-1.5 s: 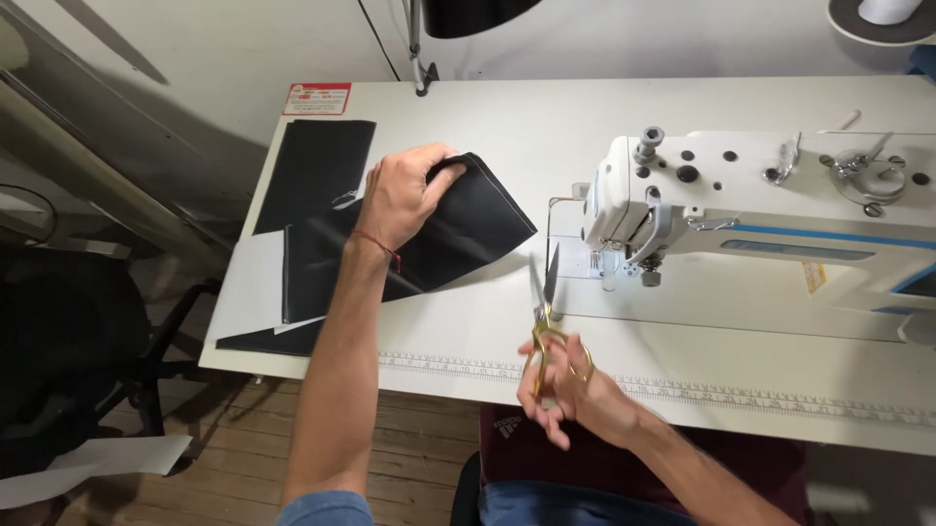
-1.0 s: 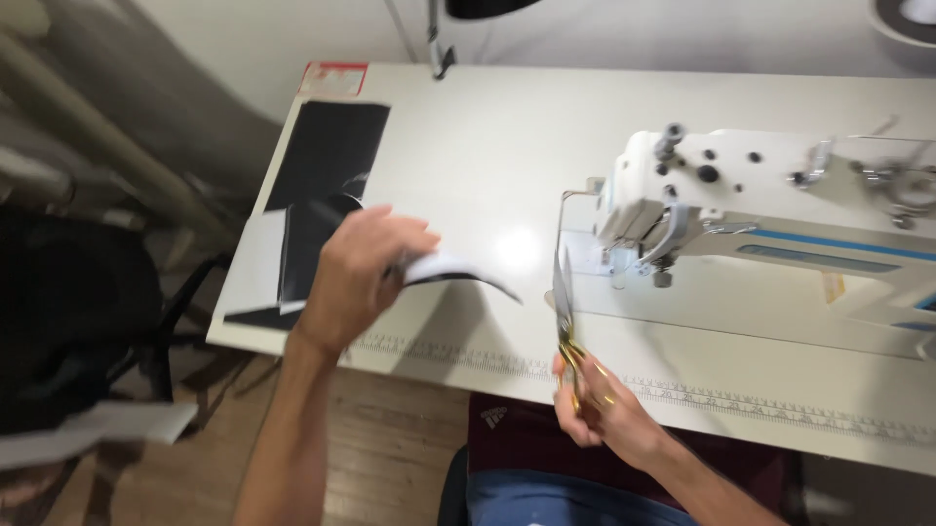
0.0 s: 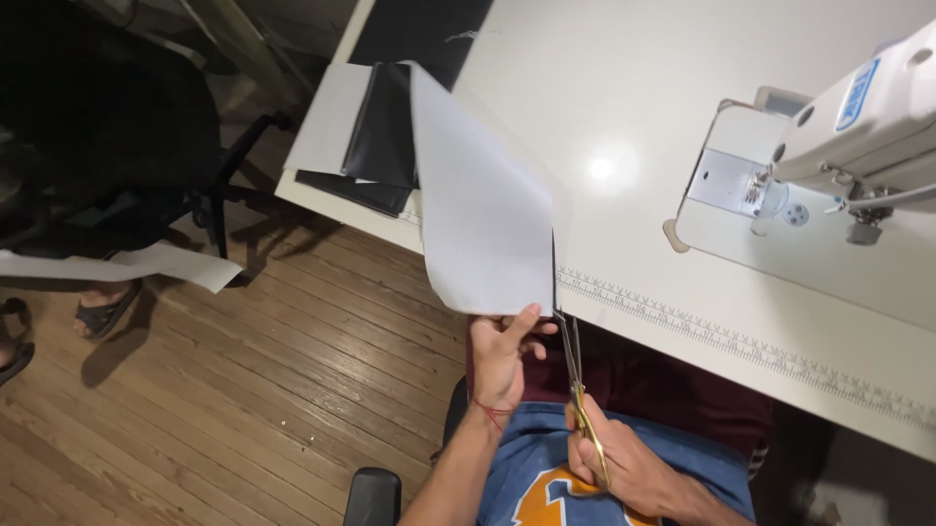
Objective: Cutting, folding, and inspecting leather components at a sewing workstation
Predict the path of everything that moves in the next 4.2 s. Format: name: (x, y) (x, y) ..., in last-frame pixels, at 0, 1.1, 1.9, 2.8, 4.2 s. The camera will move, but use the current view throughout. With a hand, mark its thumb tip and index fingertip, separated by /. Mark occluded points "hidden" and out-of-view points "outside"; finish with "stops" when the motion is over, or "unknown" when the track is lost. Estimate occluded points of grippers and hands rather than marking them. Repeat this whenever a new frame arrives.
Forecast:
gold-handled scissors: (578, 394) (578, 365) (575, 368) (568, 367) (887, 321)
black and white leather strip with eyelets: (461, 205) (465, 215) (466, 221) (463, 223) (406, 215)
left hand: (539, 307)/(535, 304) (561, 318)/(543, 302) (557, 325)/(538, 306) (553, 334)/(529, 308) (430, 334)/(393, 302)
right hand: (579, 441)/(569, 440) (573, 415)/(574, 420) (566, 417)/(577, 425) (558, 410)/(566, 424) (869, 375)/(858, 387)

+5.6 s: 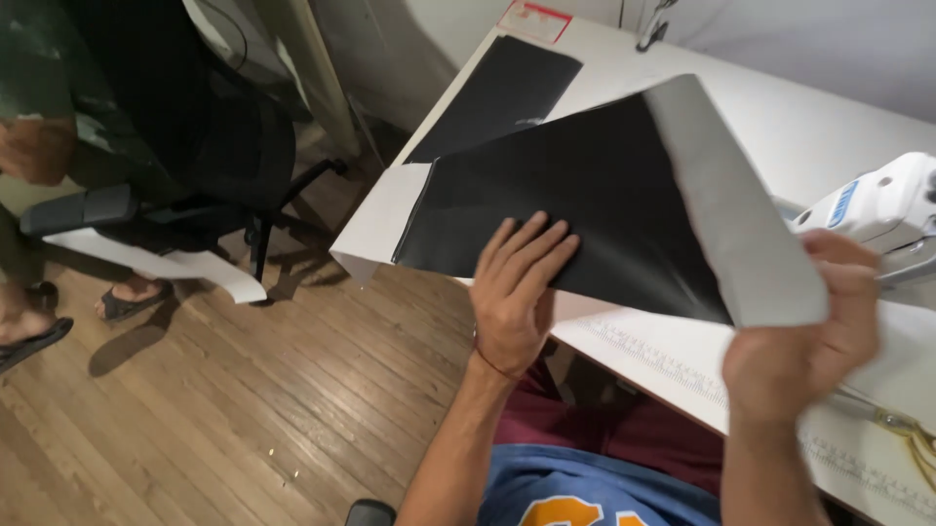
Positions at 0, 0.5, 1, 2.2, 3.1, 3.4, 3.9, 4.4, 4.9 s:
gold-handled scissors: (886, 419) (886, 419) (886, 419) (886, 419) outside outside outside stops
black and white leather strip with eyelets: (585, 205) (653, 318) (653, 283) (670, 291) (629, 273) (635, 276) (656, 292) (678, 306) (654, 296)
left hand: (548, 261)/(574, 239) (641, 238)/(603, 192) (708, 289)/(779, 270) (710, 359)/(737, 338) (664, 368)/(694, 333) (680, 364)/(706, 327) (718, 380)/(736, 335) (743, 393)/(773, 350) (720, 376)/(751, 318)
right hand: (790, 272)/(795, 284) (874, 415)/(887, 369) outside (814, 417)/(802, 403) outside outside (720, 469)/(792, 389) (755, 364)/(806, 306) (732, 383)/(781, 317)

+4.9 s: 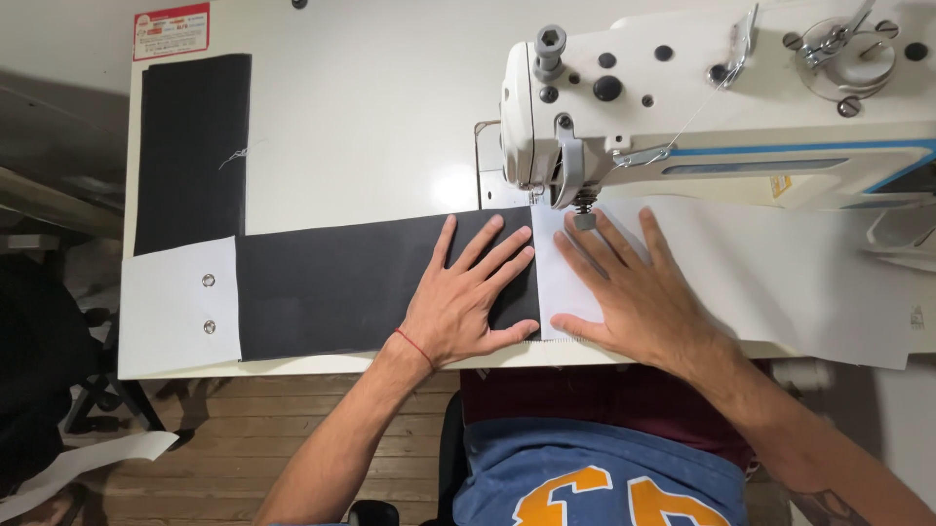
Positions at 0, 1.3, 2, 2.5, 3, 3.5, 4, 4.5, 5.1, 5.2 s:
black and white leather strip with eyelets: (439, 285) (433, 281) (435, 291) (442, 293) (441, 292) (439, 283) (439, 267) stops
left hand: (534, 324)/(533, 250) (549, 307)/(534, 233) (546, 262)/(539, 225) (521, 235)/(505, 176) (542, 260)/(533, 213) (547, 317)/(535, 217) (545, 302)/(534, 204) (546, 301)/(540, 206) stops
right hand: (550, 319)/(555, 234) (533, 323)/(542, 221) (534, 337)/(537, 241) (533, 332)/(536, 235) (531, 333)/(537, 234) (533, 329)/(547, 215) (529, 310)/(543, 200) stops

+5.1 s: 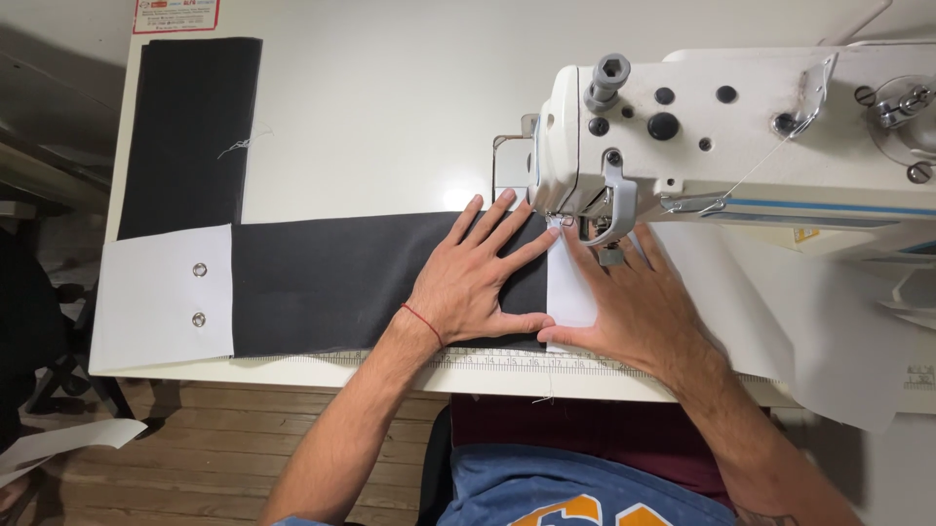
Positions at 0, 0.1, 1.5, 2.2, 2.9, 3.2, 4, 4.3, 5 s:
left hand: (555, 330)/(558, 231) (555, 329)/(559, 229) (542, 382)/(553, 364) (559, 339)/(571, 258) (556, 349)/(569, 263) (555, 348)/(567, 260) (555, 349)/(568, 261) (559, 342)/(572, 260) (541, 324)/(546, 237)
right hand: (540, 337)/(564, 229) (539, 336)/(564, 229) (557, 324)/(573, 230) (577, 324)/(592, 241) (841, 345)/(899, 296) (844, 332)/(903, 294) (820, 331)/(874, 292) (570, 294)/(579, 244) (563, 286)/(577, 224)

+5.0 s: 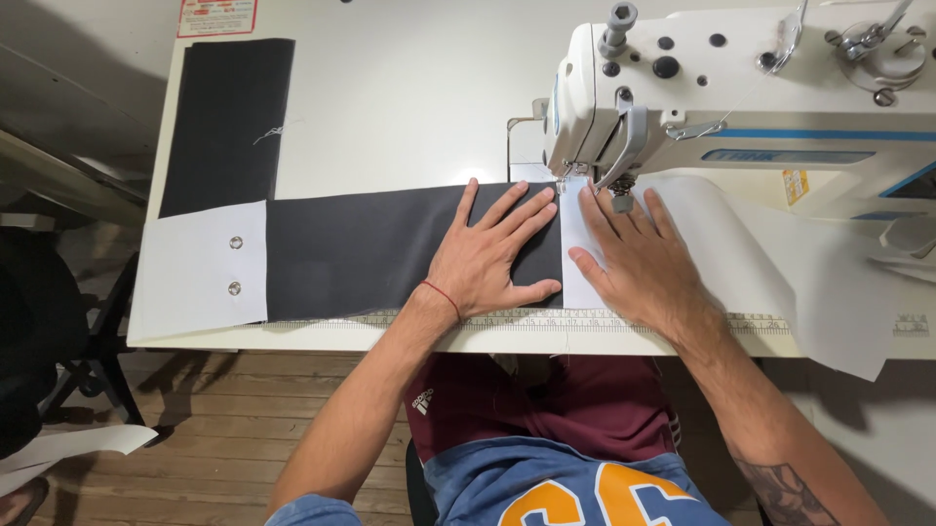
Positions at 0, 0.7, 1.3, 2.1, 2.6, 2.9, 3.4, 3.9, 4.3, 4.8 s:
black and white leather strip with eyelets: (468, 248) (469, 227) (467, 213) (470, 186) (469, 174) (469, 172) (468, 167) (469, 159) (470, 156) (473, 150)
left hand: (555, 286)/(557, 205) (556, 268)/(558, 189) (554, 251)/(552, 176) (557, 227)/(554, 151) (557, 211)/(559, 148) (557, 210)/(557, 148) (552, 219)/(569, 153) (555, 212)/(563, 152) (552, 208)/(562, 146) (554, 203)/(560, 144)
right hand: (574, 253)/(585, 196) (573, 239)/(587, 188) (568, 225)/(608, 215) (577, 189)/(615, 210) (583, 183)/(594, 133) (579, 192)/(590, 130) (588, 249)/(580, 200) (579, 262)/(587, 196) (662, 318)/(678, 261) (803, 328)/(843, 292)

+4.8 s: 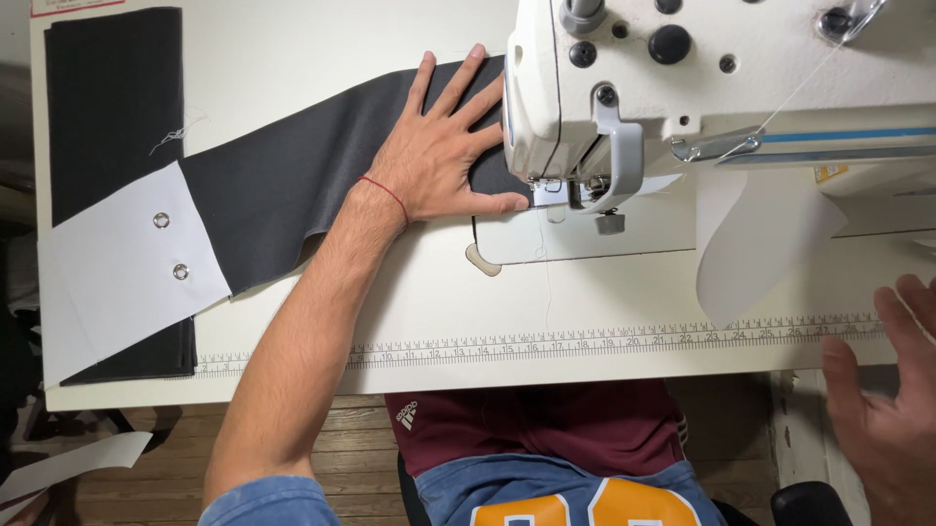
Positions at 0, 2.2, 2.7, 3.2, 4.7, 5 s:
gold-handled scissors: outside outside outside outside (436, 314) (409, 262)
black and white leather strip with eyelets: (421, 143) (413, 121) (410, 132) (405, 136) (319, 208) (325, 214)
left hand: (527, 204)/(531, 124) (516, 173)/(522, 128) (511, 83)/(506, 19) (502, 61)/(495, 45) (304, 138)/(276, 134) (307, 153)/(277, 157)

